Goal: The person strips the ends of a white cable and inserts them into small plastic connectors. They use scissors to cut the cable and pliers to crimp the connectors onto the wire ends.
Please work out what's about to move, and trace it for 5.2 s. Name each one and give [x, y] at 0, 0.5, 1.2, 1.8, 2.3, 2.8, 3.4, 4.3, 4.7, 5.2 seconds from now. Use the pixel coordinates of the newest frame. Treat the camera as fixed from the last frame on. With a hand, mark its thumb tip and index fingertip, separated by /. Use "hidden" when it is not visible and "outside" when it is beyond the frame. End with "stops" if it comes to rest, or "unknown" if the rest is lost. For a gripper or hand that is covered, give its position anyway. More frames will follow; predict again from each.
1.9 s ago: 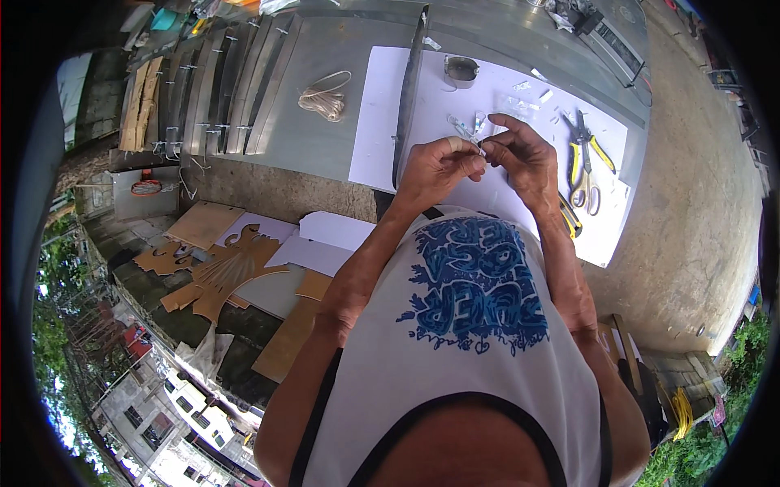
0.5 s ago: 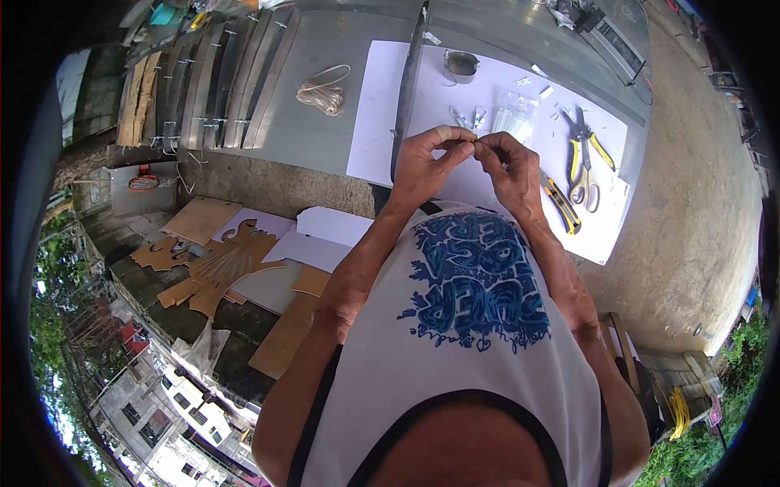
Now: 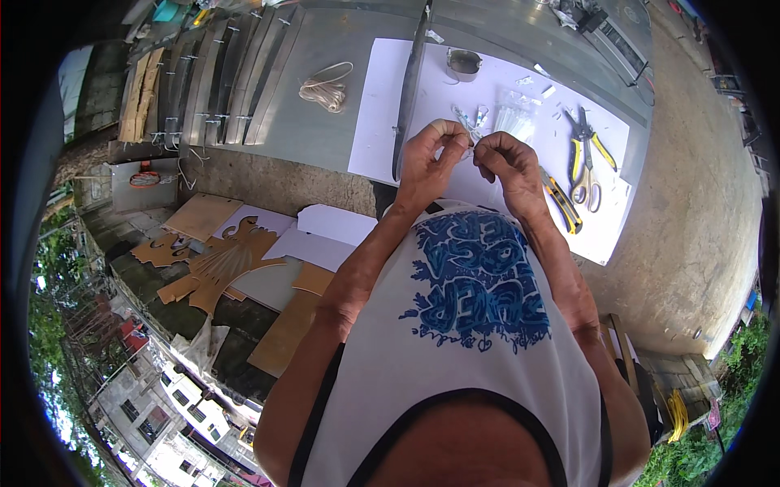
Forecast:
short wire with small plastic connectors: [472, 147] [466, 151] [476, 153] [474, 156] [474, 156] [475, 154] [467, 155] [478, 150] [473, 152] [454, 146]
left hand: [462, 137]/[464, 136] [438, 127]/[462, 118] [472, 151]/[473, 144] [476, 162]/[473, 157] [475, 158]/[472, 152] [479, 161]/[475, 157] [477, 144]/[478, 144] [482, 157]/[481, 150] [483, 157]/[484, 155] [460, 137]/[464, 138]
right hand: [479, 153]/[475, 156] [488, 153]/[483, 157] [496, 155]/[491, 160] [490, 159]/[482, 149] [491, 162]/[485, 148] [494, 162]/[489, 157] [612, 113]/[611, 109] [497, 158]/[495, 150] [496, 160]/[497, 155] [599, 115]/[599, 107]

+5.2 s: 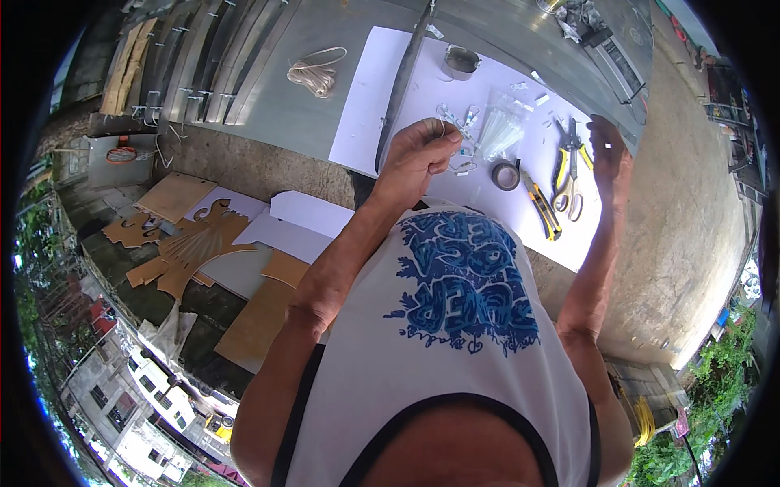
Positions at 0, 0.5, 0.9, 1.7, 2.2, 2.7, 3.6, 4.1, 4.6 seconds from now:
cream-handled scissors: [569, 192] [569, 192] [569, 192] [569, 192] [573, 194] [577, 205] [364, 52] [300, 85] [390, 35]
coiled white cable bundle: [312, 77] [312, 77] [320, 81] [316, 76] [318, 77] [308, 85] [273, 84] [272, 104] [371, 47]
short wire with small plastic connectors: [456, 144] [435, 138] [454, 161] stops
left hand: [459, 135]/[461, 137] [421, 101]/[421, 98] [308, 67]/[295, 77] [261, 43]/[261, 50] [232, 53]/[233, 57] [217, 73]/[219, 80] [207, 56]/[225, 56] [204, 102]/[223, 99] [243, 182]/[249, 176]
right hand: [596, 132]/[597, 124] [445, 166]/[439, 166] [458, 175]/[456, 174] [583, 192]/[587, 189] [574, 195]/[588, 191] [581, 213]/[579, 216] [379, 79]/[393, 60] [330, 87]/[330, 71] [378, 34]/[376, 39]

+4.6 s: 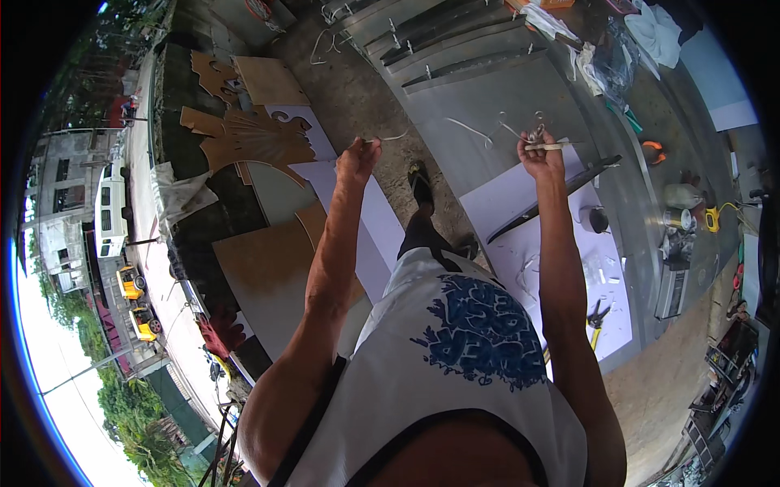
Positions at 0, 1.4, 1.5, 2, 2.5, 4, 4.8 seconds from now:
cream-handled scissors: [555, 145] [514, 115] [523, 113] [549, 128] [516, 139] [475, 176] [480, 158]
short length of white cable: [385, 139] [468, 141] [434, 171] [431, 169] [478, 157] [435, 167] [452, 142]
left hand: [355, 137]/[363, 137] [469, 138]/[464, 142] [460, 141]/[459, 147] [421, 175]/[430, 172] [478, 165]/[476, 154] [443, 144]/[444, 144] [455, 148]/[453, 145]
right hand: [542, 128]/[537, 129] [491, 120]/[494, 119] [499, 119]/[505, 118] [521, 128]/[534, 126] [488, 150]/[498, 149] [464, 197]/[467, 206] [478, 149]/[474, 140]

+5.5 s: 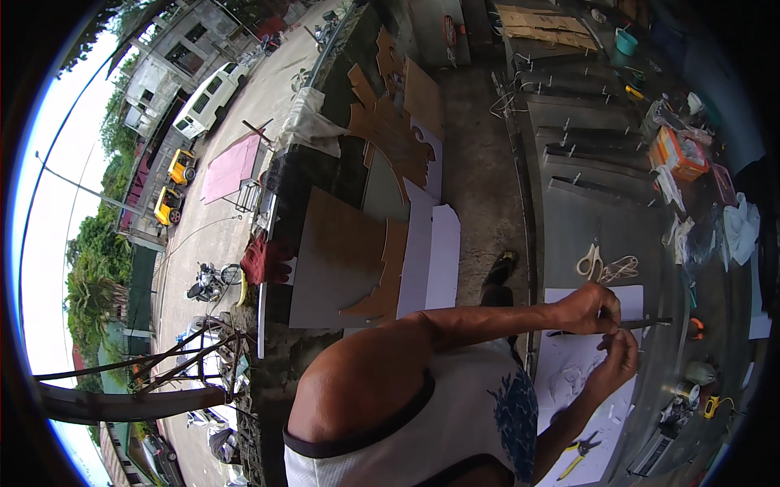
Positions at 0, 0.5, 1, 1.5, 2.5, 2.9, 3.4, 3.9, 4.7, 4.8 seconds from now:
short length of white cable: [613, 326] [620, 342] [628, 348] [641, 354] [619, 351] [600, 384] [603, 374] [615, 397] [612, 427] [610, 427]
left hand: [611, 332]/[614, 325] [618, 355]/[623, 346] [624, 362]/[629, 357] [625, 368]/[629, 364] [632, 331]/[632, 331] [595, 384]/[597, 383] [606, 386]/[604, 384] [614, 405]/[611, 404] [610, 431]/[613, 430] [609, 430]/[611, 428]
right hand: [623, 335]/[620, 330] [626, 354]/[625, 352] [632, 363]/[630, 360] [637, 365]/[627, 367] [616, 375]/[615, 372] [601, 399]/[598, 394] [552, 453]/[563, 462] [564, 463]/[564, 459] [575, 459]/[570, 438] [576, 458]/[569, 437]

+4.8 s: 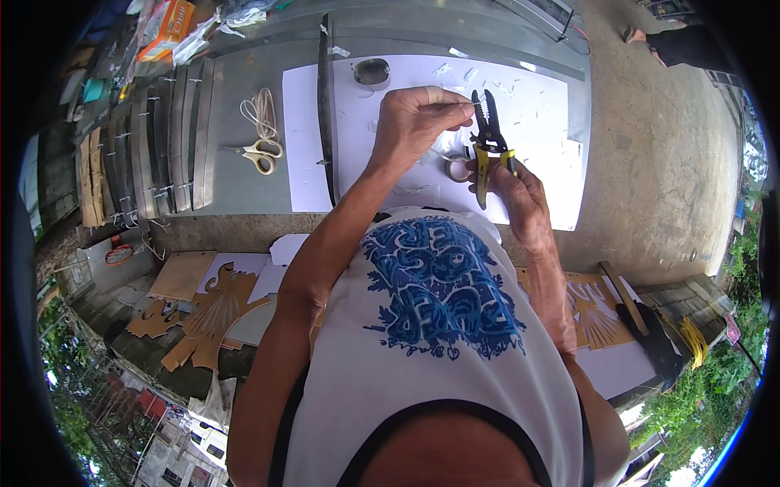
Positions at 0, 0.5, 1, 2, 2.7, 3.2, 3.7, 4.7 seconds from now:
yellow and black wire stripper pliers: [490, 141] [487, 147] [484, 148] [522, 143] [510, 105] [531, 120] [489, 142] [487, 148]
short length of white cable: [463, 107] [460, 109] [456, 109] [473, 145] [485, 146] [472, 121] [448, 108] [456, 113]
left hand: [468, 111]/[467, 102] [463, 115]/[464, 107] [461, 116]/[460, 109] [491, 109]/[498, 112] [492, 157]/[479, 167] [482, 129]/[478, 126] [469, 104]/[467, 98] [470, 116]/[468, 111]
right hand: [504, 170]/[477, 166] [495, 167]/[486, 178] [489, 169]/[490, 176] [526, 165]/[501, 165] [488, 134]/[492, 131] [518, 139]/[500, 142] [492, 166]/[476, 172] [484, 166]/[482, 179]

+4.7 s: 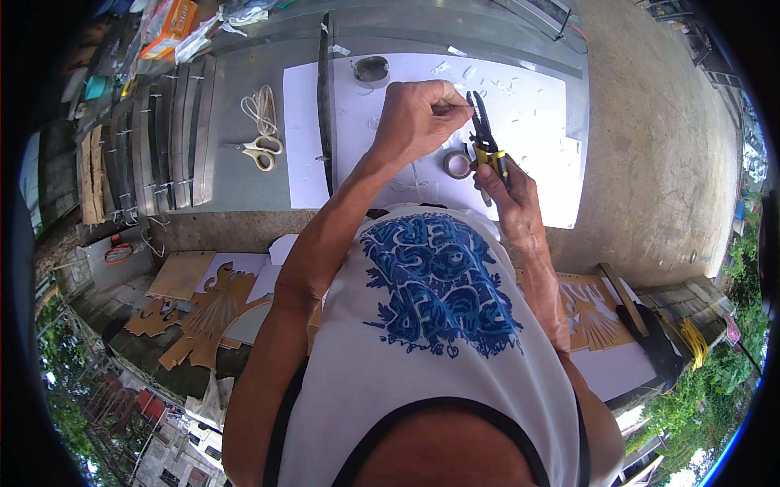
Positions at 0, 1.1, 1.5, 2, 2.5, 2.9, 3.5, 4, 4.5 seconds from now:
yellow and black wire stripper pliers: [485, 144] [494, 139] [524, 131] [475, 107] [429, 108] [450, 111] [467, 106] [515, 113] [522, 120]
short length of white cable: [455, 110] [467, 109] [452, 112] [417, 88] [431, 82] [381, 108] [437, 110] [446, 104] [460, 125]
left hand: [468, 112]/[467, 108] [481, 111]/[483, 109] [459, 103]/[468, 108] [404, 60]/[427, 64] [365, 21]/[386, 16] [338, 59]/[354, 46] [419, 131]/[422, 105] [448, 118]/[453, 120] [459, 137]/[459, 143]
right hand: [482, 162]/[480, 176] [485, 159]/[482, 166] [521, 149]/[500, 157] [464, 132]/[451, 131] [422, 133]/[410, 123] [448, 140]/[441, 146] [453, 137]/[468, 125] [501, 124]/[522, 125] [467, 127]/[461, 119]

